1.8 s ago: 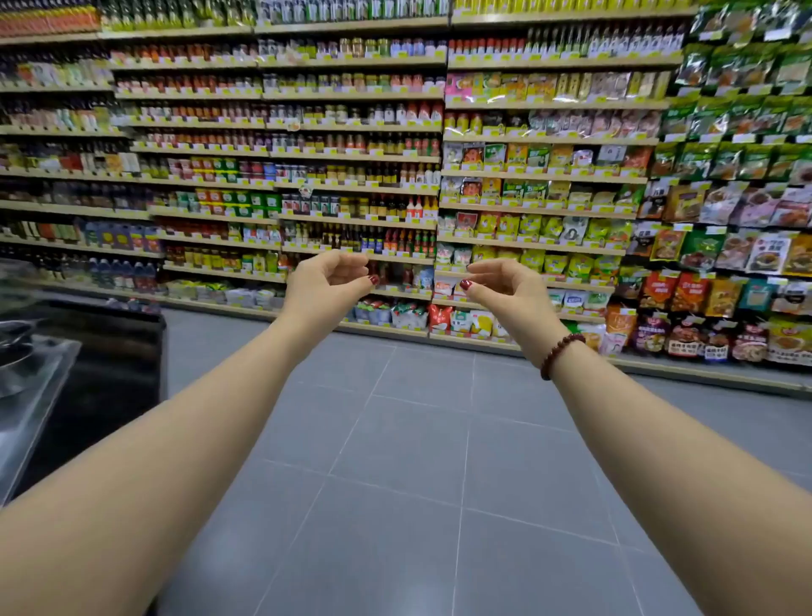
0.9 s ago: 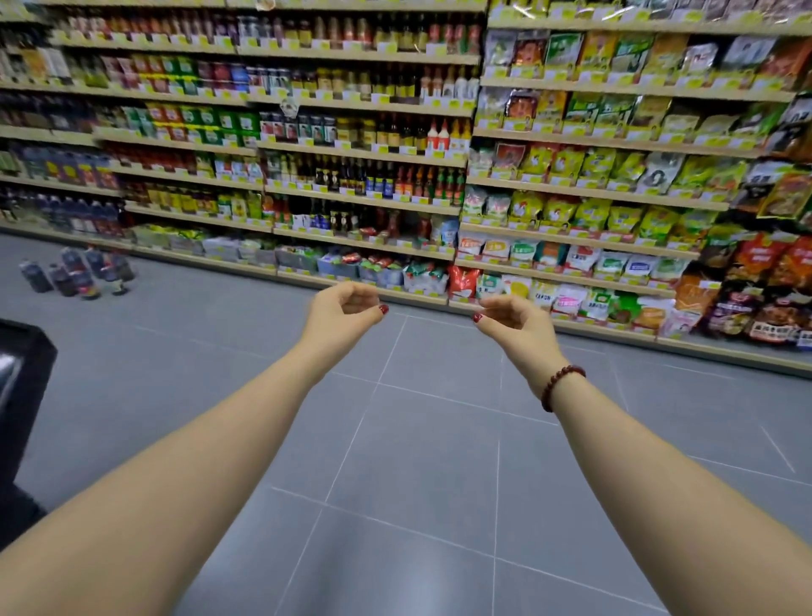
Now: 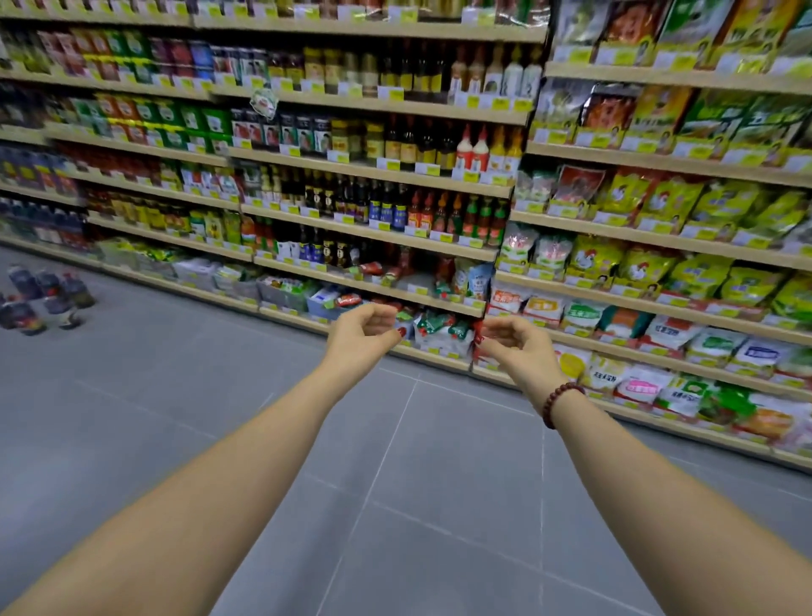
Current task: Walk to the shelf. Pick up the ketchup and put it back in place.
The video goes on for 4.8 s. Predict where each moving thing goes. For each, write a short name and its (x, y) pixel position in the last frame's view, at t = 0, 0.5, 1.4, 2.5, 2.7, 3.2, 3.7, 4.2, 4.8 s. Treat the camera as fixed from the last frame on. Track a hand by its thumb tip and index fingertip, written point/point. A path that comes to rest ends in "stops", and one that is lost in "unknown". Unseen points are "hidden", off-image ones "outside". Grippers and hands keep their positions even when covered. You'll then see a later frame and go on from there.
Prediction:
red ketchup pouch with light green top: hidden (440, 267) (440, 267) (440, 267) (440, 267) (439, 266) (443, 264) (442, 265) (422, 268)
left hand: (400, 330)/(397, 315) (398, 239)/(397, 230) (408, 243)/(410, 238) (421, 274)/(421, 268) (420, 275)/(420, 269) (429, 270)/(425, 256) (425, 288)/(423, 286) (425, 287)/(422, 285) (422, 272)/(417, 256)
right hand: (478, 338)/(480, 325) (452, 247)/(453, 239) (437, 244)/(438, 240) (437, 275)/(440, 269) (437, 278)/(440, 273) (433, 261)/(440, 249) (437, 257)/(447, 240) (446, 250)/(446, 255) (425, 253)/(425, 253)

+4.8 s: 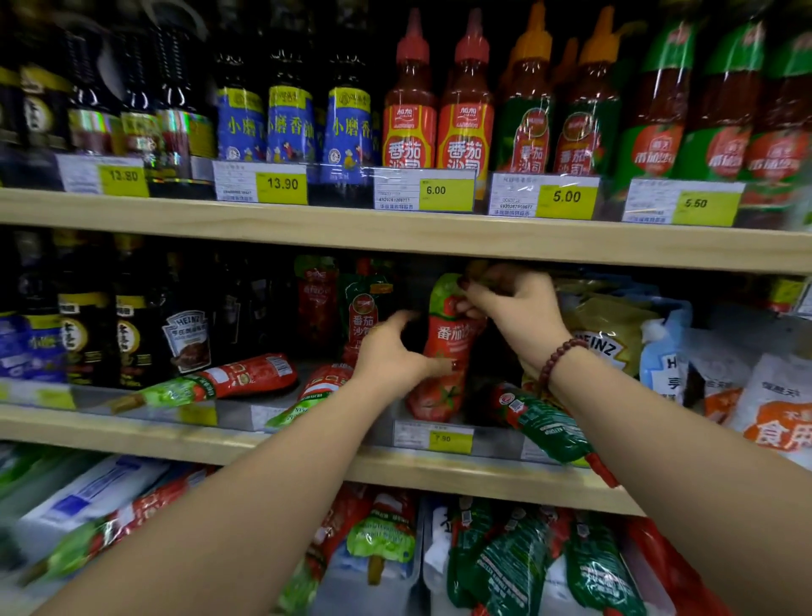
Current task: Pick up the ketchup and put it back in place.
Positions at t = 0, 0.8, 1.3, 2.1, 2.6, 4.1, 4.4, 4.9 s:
red ketchup pouch with light green top: (447, 349) (388, 317) (263, 301) (298, 299) (310, 320) (297, 312) (294, 311) (289, 309)
left hand: (454, 364)/(420, 312) (391, 357)/(383, 313) (271, 334)/(259, 307) (301, 317)/(295, 296) (307, 344)/(312, 323) (303, 328)/(280, 272) (297, 326)/(274, 274) (330, 337)/(310, 295)
right hand: (463, 286)/(465, 284) (411, 343)/(408, 320) (359, 383)/(353, 396) (363, 417)/(355, 417) (354, 422)/(357, 410) (351, 427)/(358, 416) (353, 423)/(358, 414) (379, 348)/(376, 337)

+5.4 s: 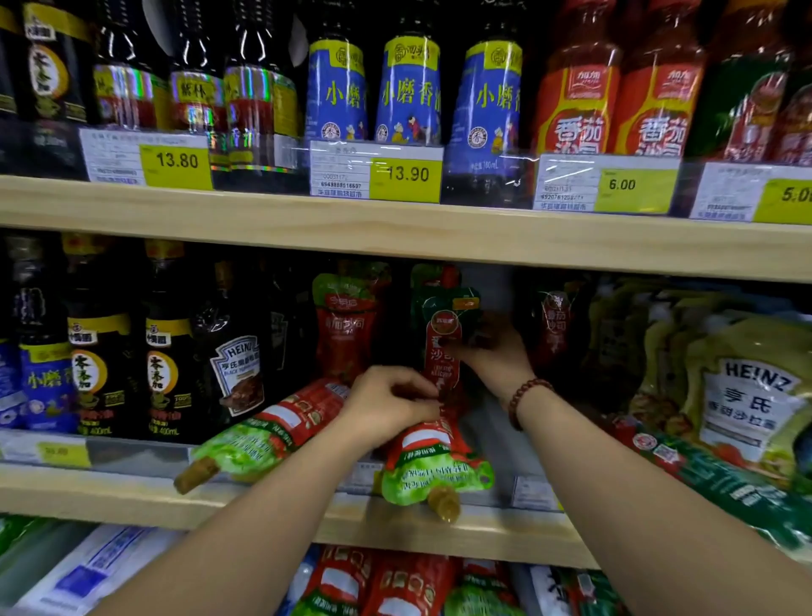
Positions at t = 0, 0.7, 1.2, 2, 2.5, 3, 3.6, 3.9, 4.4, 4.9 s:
dark green ketchup pouch with red cap: (445, 343) (473, 349) (519, 363) (545, 355) (558, 353) (567, 358) (572, 357) (579, 356) (584, 356) (582, 368)
left hand: (442, 412)/(441, 394) (439, 413)/(441, 401) (522, 383)/(487, 328) (549, 378)/(526, 335) (564, 382)/(544, 338) (566, 383)/(519, 291) (552, 388)/(549, 304) (556, 384)/(569, 310) (560, 389)/(575, 311) (509, 408)/(526, 386)
right hand: (438, 345)/(461, 319) (463, 331)/(479, 320) (512, 330)/(534, 314) (537, 489)/(549, 489) (537, 483)/(557, 493) (538, 481)/(554, 488) (537, 479)/(552, 486) (536, 479)/(555, 483) (538, 482)/(553, 486) (536, 490)/(554, 486)

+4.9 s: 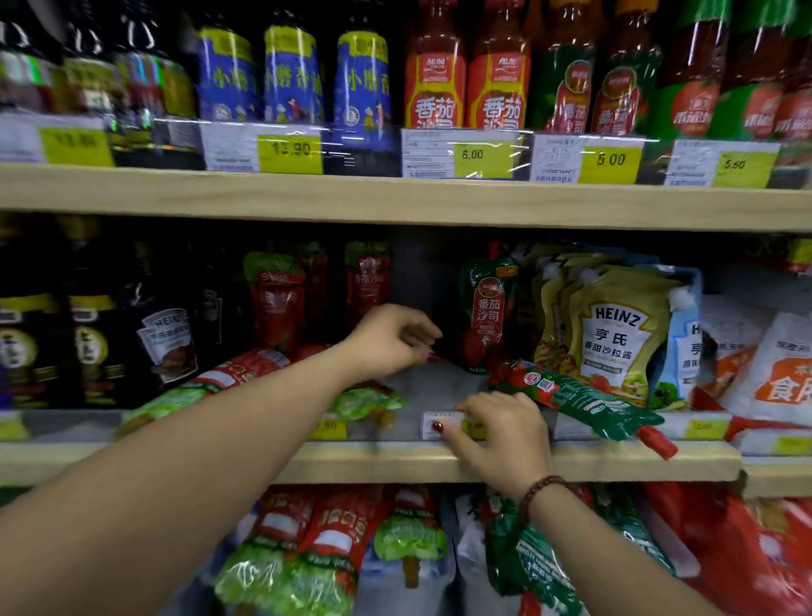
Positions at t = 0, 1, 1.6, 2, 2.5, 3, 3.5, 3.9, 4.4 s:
red ketchup pouch with light green top: (355, 395) (333, 372) (342, 345) (324, 339) (327, 340) (333, 334) (350, 315) stops
left hand: (420, 357)/(435, 337) (308, 403)/(311, 391) (337, 391)/(332, 343) (327, 381)/(322, 345) (336, 395)/(291, 292) (338, 374)/(320, 279) (358, 347)/(332, 272) (349, 361)/(372, 290) (344, 359)/(370, 295)
right hand: (439, 420)/(459, 419) (374, 386)/(363, 378) (333, 293)/(329, 292) (341, 357)/(361, 310) (335, 357)/(342, 343) (347, 414)/(368, 421) (349, 416)/(374, 415) stops

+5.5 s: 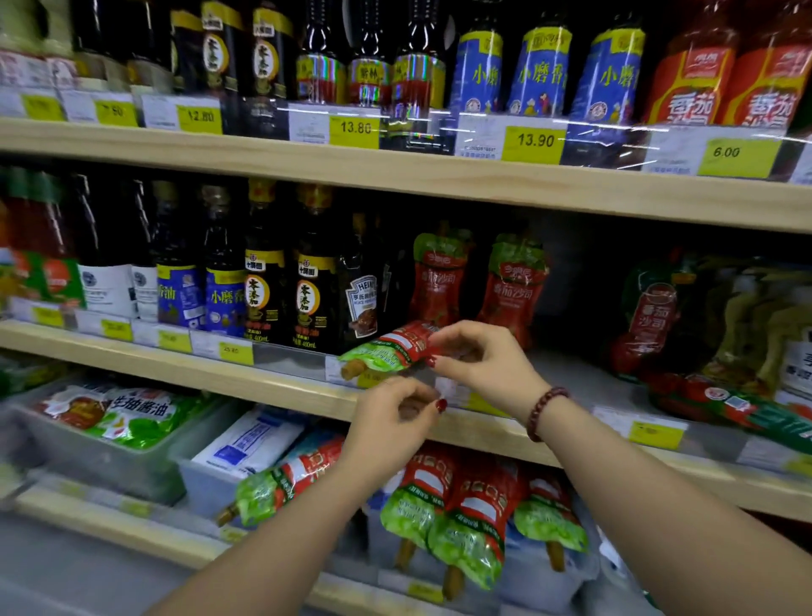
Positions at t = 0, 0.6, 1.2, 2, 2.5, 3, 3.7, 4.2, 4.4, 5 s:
red ketchup pouch with light green top: (396, 348) (392, 347) (439, 316) (446, 313) (487, 316) (508, 313) stops
left hand: (439, 399)/(439, 399) (378, 400)/(386, 393) (428, 343)/(410, 301) (439, 356)/(440, 306) (482, 349)/(477, 305) (507, 348)/(493, 302) (499, 360)/(492, 317) (468, 366)/(465, 345) (451, 388)/(447, 376) (440, 433)/(439, 381)
right hand: (429, 361)/(427, 343) (397, 370)/(378, 343) (452, 282)/(448, 291) (499, 402)/(504, 393) (497, 409)/(510, 397) (497, 405)/(510, 398) (498, 407)/(507, 398) (498, 405)/(505, 391) (493, 424)/(492, 393) (466, 600)/(458, 524)

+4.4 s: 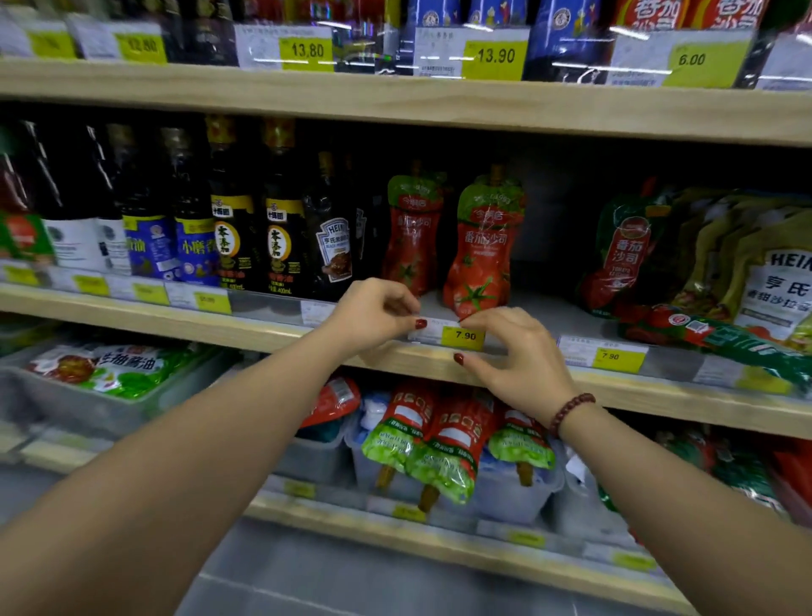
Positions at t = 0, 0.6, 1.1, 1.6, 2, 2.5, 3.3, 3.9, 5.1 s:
red ketchup pouch with light green top: (452, 445) (452, 445) (458, 434) (458, 410) (465, 323) (444, 283) (416, 237) (416, 256) (405, 245)
left hand: (423, 323)/(419, 313) (413, 366)/(411, 317) (412, 366)/(406, 324) (412, 345)/(405, 310) (464, 369)/(452, 316) (446, 316)/(436, 278) (417, 271)/(407, 235) (416, 283)/(392, 229) (404, 276)/(393, 192)
right hand: (461, 354)/(461, 326) (440, 511)/(433, 449) (454, 484)/(440, 461) (472, 363)/(463, 354) (483, 244)/(477, 251) (488, 209)/(477, 218) (451, 322)/(457, 326) stops

